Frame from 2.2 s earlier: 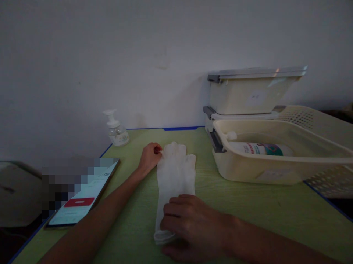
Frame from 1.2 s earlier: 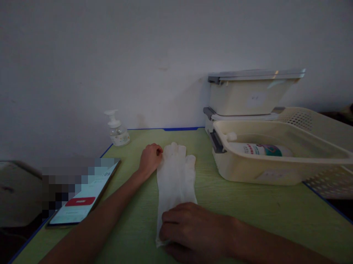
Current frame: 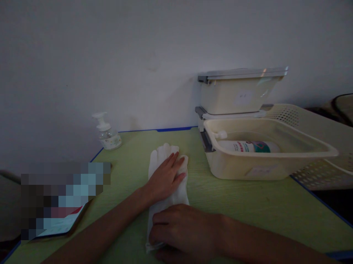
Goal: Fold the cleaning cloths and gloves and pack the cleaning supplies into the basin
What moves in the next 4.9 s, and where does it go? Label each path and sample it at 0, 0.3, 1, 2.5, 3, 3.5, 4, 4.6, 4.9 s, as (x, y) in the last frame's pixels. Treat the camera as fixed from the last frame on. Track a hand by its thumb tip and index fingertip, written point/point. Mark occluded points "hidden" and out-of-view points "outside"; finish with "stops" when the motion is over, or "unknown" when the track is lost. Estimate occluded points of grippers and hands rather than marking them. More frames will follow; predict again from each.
left hand: (184, 172)/(184, 158) (186, 175)/(186, 160) (183, 173)/(187, 158) (181, 172)/(182, 158) (183, 176)/(185, 157) (183, 174)/(186, 157) (184, 186)/(189, 193) (182, 197)/(186, 203) (188, 247)/(183, 233)
right hand: (157, 257)/(156, 247) (157, 257)/(157, 247) (193, 168)/(185, 162) (192, 164)/(186, 158) (190, 165)/(185, 159) (191, 164)/(186, 159) (193, 164)/(182, 160) (191, 165)/(183, 162) (190, 165)/(182, 163)

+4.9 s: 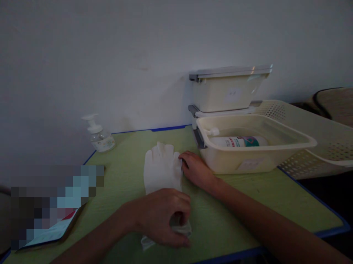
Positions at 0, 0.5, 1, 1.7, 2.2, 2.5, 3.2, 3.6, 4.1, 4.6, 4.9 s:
left hand: (184, 241)/(179, 228) (182, 242)/(180, 239) (189, 250)/(181, 240) (181, 183)/(174, 163) (186, 187)/(177, 164) (186, 189)/(180, 166) (145, 156)/(145, 156) (146, 156)/(146, 155) (143, 153)/(145, 154) stops
right hand: (185, 163)/(177, 161) (183, 161)/(178, 161) (184, 163)/(178, 160) (185, 163)/(178, 159) (184, 164)/(179, 163) (182, 163)/(174, 159) (168, 178)/(173, 160) (168, 180)/(173, 160) (168, 180)/(173, 160) (168, 180)/(168, 159) (156, 204)/(154, 174)

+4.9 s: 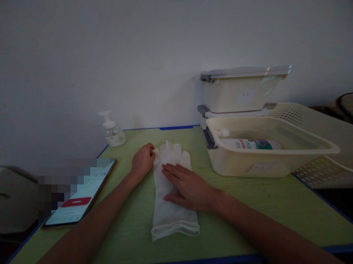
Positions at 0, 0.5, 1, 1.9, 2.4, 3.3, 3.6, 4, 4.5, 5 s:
left hand: (152, 152)/(154, 150) (152, 150)/(155, 146) (161, 143)/(164, 143) (160, 143)/(160, 138) (159, 144)/(161, 140) (167, 143)/(168, 143) (167, 145)/(167, 142) (169, 144)/(170, 145) stops

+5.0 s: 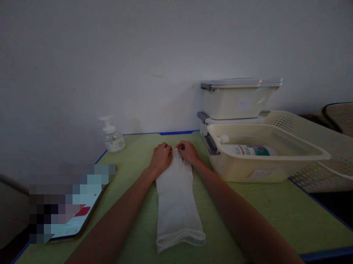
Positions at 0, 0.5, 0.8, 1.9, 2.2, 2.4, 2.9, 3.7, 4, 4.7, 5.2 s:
right hand: (175, 146)/(177, 148) (179, 149)/(177, 148) (183, 149)/(180, 147) stops

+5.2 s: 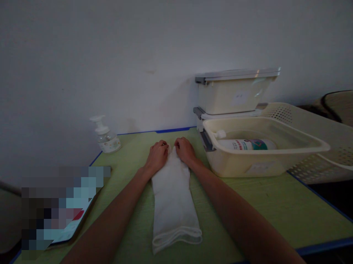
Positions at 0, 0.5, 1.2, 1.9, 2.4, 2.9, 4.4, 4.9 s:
left hand: (165, 149)/(169, 149) (166, 149)/(170, 150) (167, 150)/(169, 151) (167, 150)/(169, 150) (166, 150)/(169, 149) (166, 150)/(170, 148) (163, 144)/(165, 140) (163, 170)/(165, 160)
right hand: (179, 145)/(174, 146) (178, 146)/(175, 146) (178, 146)/(175, 146) (178, 146)/(175, 146) (179, 143)/(176, 145) (169, 142)/(162, 141) (171, 240)/(153, 199) (170, 240)/(154, 198)

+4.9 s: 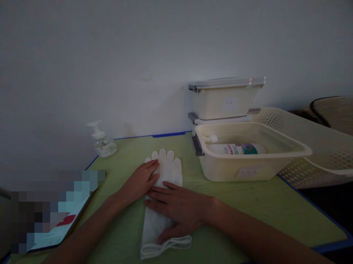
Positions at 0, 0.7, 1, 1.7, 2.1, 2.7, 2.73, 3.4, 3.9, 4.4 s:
left hand: (157, 174)/(160, 164) (148, 167)/(152, 158) (152, 172)/(151, 160) (151, 167)/(151, 154) (175, 191)/(177, 176) (180, 205)/(181, 179) unknown
right hand: (158, 245)/(146, 202) (157, 242)/(144, 202) (157, 243)/(144, 202) (162, 191)/(161, 188) (181, 162)/(175, 161) (178, 169)/(175, 159) (178, 169)/(175, 159) (179, 168)/(176, 155) (178, 173)/(173, 170) (178, 177)/(170, 177)

